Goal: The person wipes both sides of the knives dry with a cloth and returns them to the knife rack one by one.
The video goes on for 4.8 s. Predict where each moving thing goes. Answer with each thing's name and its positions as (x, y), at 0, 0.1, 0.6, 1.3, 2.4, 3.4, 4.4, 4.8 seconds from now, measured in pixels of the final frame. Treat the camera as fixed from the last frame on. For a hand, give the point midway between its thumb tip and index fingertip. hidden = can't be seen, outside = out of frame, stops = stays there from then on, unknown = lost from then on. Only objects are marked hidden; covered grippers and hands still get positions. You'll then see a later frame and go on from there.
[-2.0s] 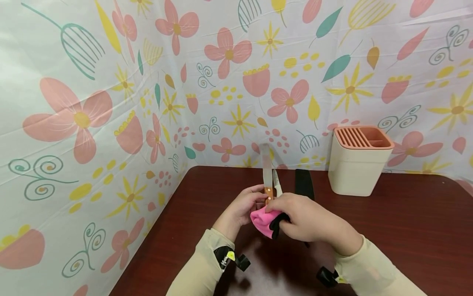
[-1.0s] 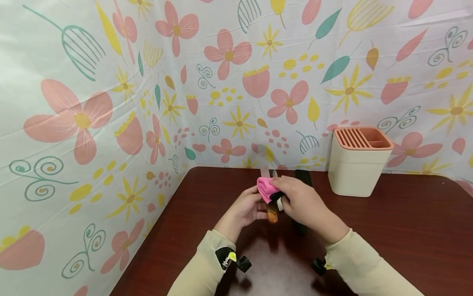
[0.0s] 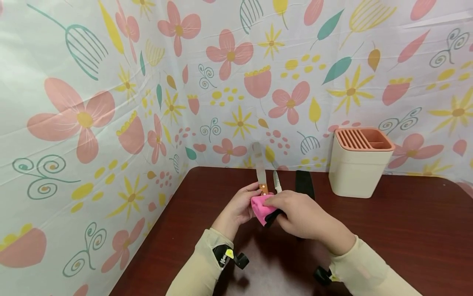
wooden-handled knife: (263, 184) (263, 185) (263, 185) (261, 186) (265, 189) (272, 193) (275, 187) (278, 186)
pink cloth with black trim: (265, 209) (264, 211) (266, 222) (276, 216) (283, 208) (291, 191) (283, 139) (278, 147)
left hand: (273, 186) (273, 187) (272, 187) (276, 191) (278, 198) (284, 196) (290, 196) (290, 198)
right hand: (279, 210) (279, 212) (281, 216) (291, 210) (296, 204) (306, 187) (294, 137) (291, 145)

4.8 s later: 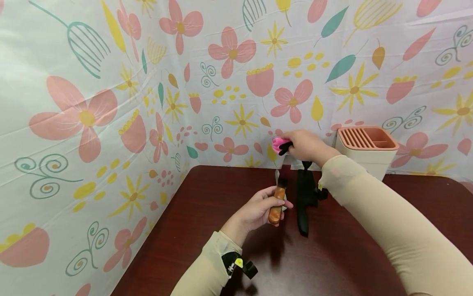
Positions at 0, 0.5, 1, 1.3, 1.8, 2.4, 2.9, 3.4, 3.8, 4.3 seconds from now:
pink cloth with black trim: (281, 146) (285, 148) (286, 148) (287, 151) (283, 157) (283, 165) (281, 175) (280, 177) (279, 158) (275, 143)
right hand: (293, 144) (298, 144) (300, 147) (300, 150) (297, 156) (297, 167) (297, 179) (295, 178) (293, 156) (289, 143)

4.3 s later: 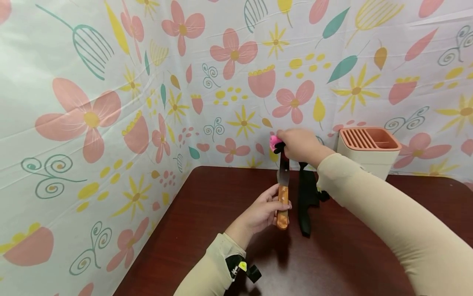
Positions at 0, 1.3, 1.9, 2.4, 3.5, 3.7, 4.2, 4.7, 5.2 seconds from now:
wooden-handled knife: (284, 184) (282, 187) (281, 192) (282, 194) (284, 184) (286, 186) (286, 186) (286, 187) (285, 190)
pink cloth with black trim: (276, 144) (275, 169) (275, 178) (278, 182) (283, 139) (281, 145) (281, 152) (281, 161) (281, 174)
right hand: (291, 144) (289, 169) (289, 178) (290, 181) (296, 138) (294, 145) (292, 150) (293, 160) (293, 171)

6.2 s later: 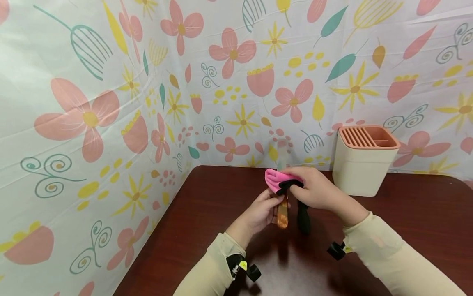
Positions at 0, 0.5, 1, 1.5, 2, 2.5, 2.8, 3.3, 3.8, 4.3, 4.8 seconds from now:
wooden-handled knife: (283, 196) (281, 196) (277, 175) (275, 181) (275, 182) (277, 182) (281, 197) (286, 175) (283, 181) stops
pink cloth with black trim: (280, 181) (281, 179) (277, 189) (277, 201) (278, 217) (289, 212) (292, 186) (286, 190) (284, 198) (283, 218) (299, 203)
left hand: (294, 193) (288, 186) (290, 188) (284, 182) (284, 183) (285, 183) (290, 184) (296, 194) (294, 191) (289, 185) (294, 190)
right hand: (291, 180) (292, 177) (292, 187) (291, 198) (292, 211) (301, 207) (305, 186) (300, 190) (300, 198) (299, 214) (311, 198)

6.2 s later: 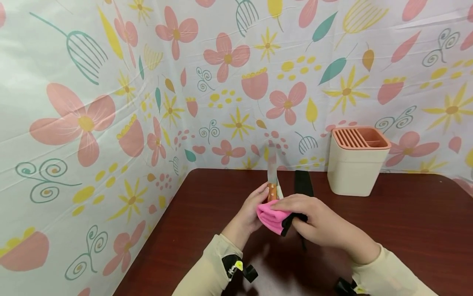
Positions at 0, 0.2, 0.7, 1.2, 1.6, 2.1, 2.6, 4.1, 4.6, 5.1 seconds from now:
wooden-handled knife: (273, 184) (272, 184) (275, 187) (281, 189) (281, 189) (271, 181) (270, 179) (298, 109) (326, 93) (330, 94)
pink cloth with black trim: (276, 218) (286, 218) (350, 216) (387, 215) (384, 224) (390, 224) (392, 226) (397, 227) stops
left hand: (280, 186) (281, 186) (288, 196) (289, 196) (284, 195) (273, 188) (265, 182) (295, 77) (327, 62) (332, 60)
right hand: (290, 212) (297, 211) (362, 211) (403, 213) (397, 221) (394, 221) (390, 215) (370, 156) stops

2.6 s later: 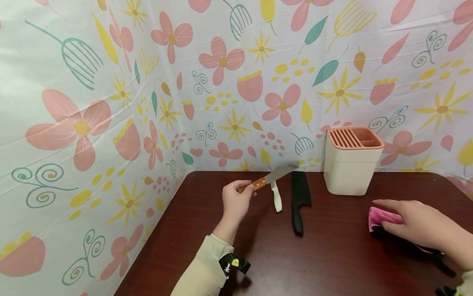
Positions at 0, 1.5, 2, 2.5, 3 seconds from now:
wooden-handled knife: (266, 180) (292, 111) (318, 94) (322, 95) (322, 99)
left hand: (261, 183) (288, 80) (318, 64) (323, 63) (326, 66)
right hand: (384, 213) (364, 155) stops

